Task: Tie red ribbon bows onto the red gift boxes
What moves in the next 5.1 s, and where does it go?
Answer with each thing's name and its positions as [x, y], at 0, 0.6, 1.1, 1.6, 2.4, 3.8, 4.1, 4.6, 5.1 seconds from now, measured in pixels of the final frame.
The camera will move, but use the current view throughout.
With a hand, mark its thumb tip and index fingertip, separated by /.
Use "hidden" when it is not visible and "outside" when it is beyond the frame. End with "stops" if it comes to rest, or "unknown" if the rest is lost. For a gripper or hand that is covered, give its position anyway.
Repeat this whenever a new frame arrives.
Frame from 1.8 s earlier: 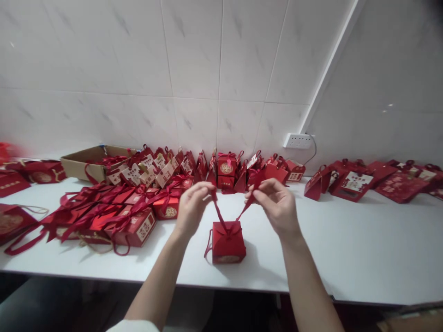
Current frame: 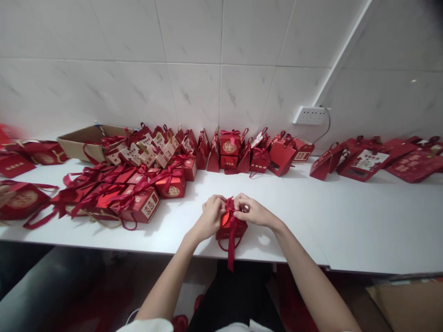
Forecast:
left hand: [223, 209]/[225, 212] [218, 195]/[219, 198] [206, 168]/[207, 177] [214, 169]/[217, 173] [232, 156]/[233, 166] [229, 157]/[230, 170] [234, 166]/[232, 180] [235, 173]/[243, 178] [234, 173]/[241, 181]
right hand: [233, 214]/[239, 215] [259, 193]/[266, 208] [268, 183]/[265, 187] [259, 178]/[256, 183] [248, 162]/[246, 160] [239, 182]/[231, 181] [238, 179]/[240, 173] [237, 175]/[244, 166] [240, 181]/[238, 174]

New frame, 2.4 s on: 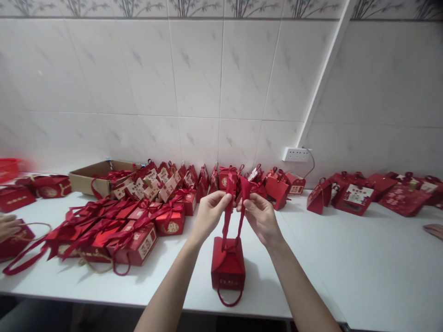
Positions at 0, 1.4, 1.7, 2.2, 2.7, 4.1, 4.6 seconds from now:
left hand: [232, 195]/[233, 203] [229, 196]/[230, 207] [234, 204]/[232, 217] [235, 211]/[241, 215] [234, 210]/[240, 217] [211, 246]/[209, 249] [216, 254]/[206, 264]
right hand: [245, 201]/[243, 199] [238, 219]/[231, 218] [237, 216]/[239, 210] [236, 212]/[242, 203] [239, 217]/[237, 211] [257, 246]/[257, 249] [240, 253]/[248, 263]

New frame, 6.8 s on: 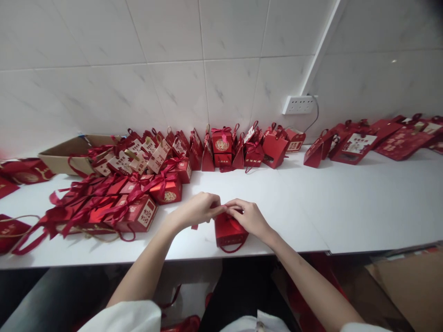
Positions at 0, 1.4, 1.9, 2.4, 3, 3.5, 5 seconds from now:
left hand: [225, 208]/[215, 216] [229, 206]/[229, 208] [223, 201]/[222, 204] [222, 213]/[225, 216] [222, 209]/[223, 221] [216, 213]/[217, 215] [213, 225]/[222, 222]
right hand: [228, 210]/[223, 209] [230, 212]/[225, 214] [228, 209]/[224, 209] [227, 209]/[226, 210] [231, 217]/[231, 219] [230, 217]/[230, 220] [227, 204]/[228, 205]

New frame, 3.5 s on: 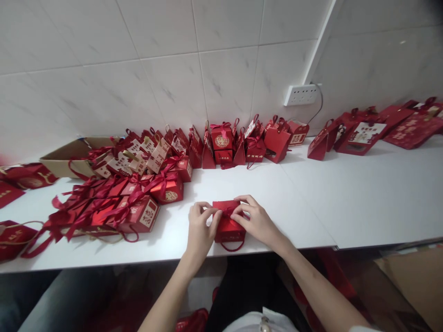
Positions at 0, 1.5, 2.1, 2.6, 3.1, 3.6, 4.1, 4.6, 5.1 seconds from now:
red gift box with ribbon: [228, 222] [232, 227] [232, 227] [232, 228] [232, 228] [233, 228] stops
left hand: [218, 211]/[220, 214] [215, 224]/[225, 220] [216, 225]/[232, 218] [218, 223]/[231, 210] [219, 222]/[230, 210] [219, 222]/[229, 209] [223, 224]/[232, 209] stops
right hand: [233, 215]/[232, 219] [229, 202]/[230, 203] [242, 204]/[244, 205] [237, 222]/[240, 222] [234, 219]/[234, 220] [236, 226]/[239, 229] [236, 214]/[240, 214] [241, 209]/[241, 213] [241, 221]/[239, 214]

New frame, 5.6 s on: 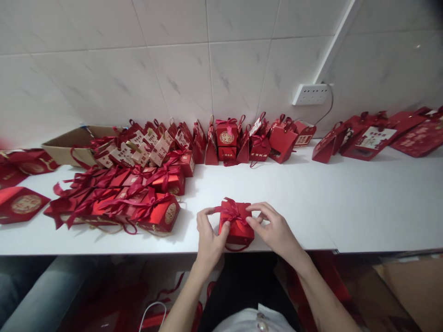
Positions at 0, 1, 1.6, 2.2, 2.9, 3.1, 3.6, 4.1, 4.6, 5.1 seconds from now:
red gift box with ribbon: [237, 224] [239, 224] [240, 225] [241, 227] [243, 228] [241, 229] [243, 227] [242, 228] [242, 224] [240, 209]
left hand: [224, 220]/[216, 211] [225, 218]/[220, 229] [225, 218]/[221, 227] [224, 222]/[236, 214] [226, 226]/[243, 210] [227, 225]/[240, 206] [229, 222]/[222, 234] [228, 223]/[221, 233] [228, 224]/[220, 207] [226, 206]/[222, 199]
right hand: [248, 216]/[246, 213] [251, 212]/[258, 225] [248, 202]/[249, 205] [232, 202]/[235, 206] [240, 199]/[243, 207] [243, 193]/[244, 198] [255, 228]/[265, 238] [258, 223]/[267, 232] [270, 211]/[257, 212] [272, 209]/[268, 207]

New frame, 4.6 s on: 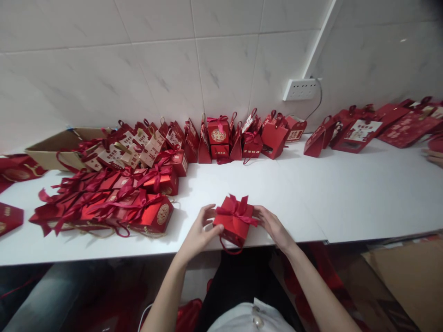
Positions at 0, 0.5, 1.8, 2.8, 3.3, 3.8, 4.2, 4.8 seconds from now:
red gift box with ribbon: [235, 220] [232, 206] [234, 210] [232, 211] [233, 211] [234, 213] [234, 216] [234, 217]
left hand: [220, 222]/[213, 205] [217, 204]/[214, 197] unknown
right hand: [261, 206]/[249, 208] [263, 205]/[260, 203] [246, 233]/[245, 247] [244, 198]/[249, 209] [246, 200]/[251, 211] [246, 203]/[252, 214] [247, 205]/[252, 217] [247, 207]/[252, 217]

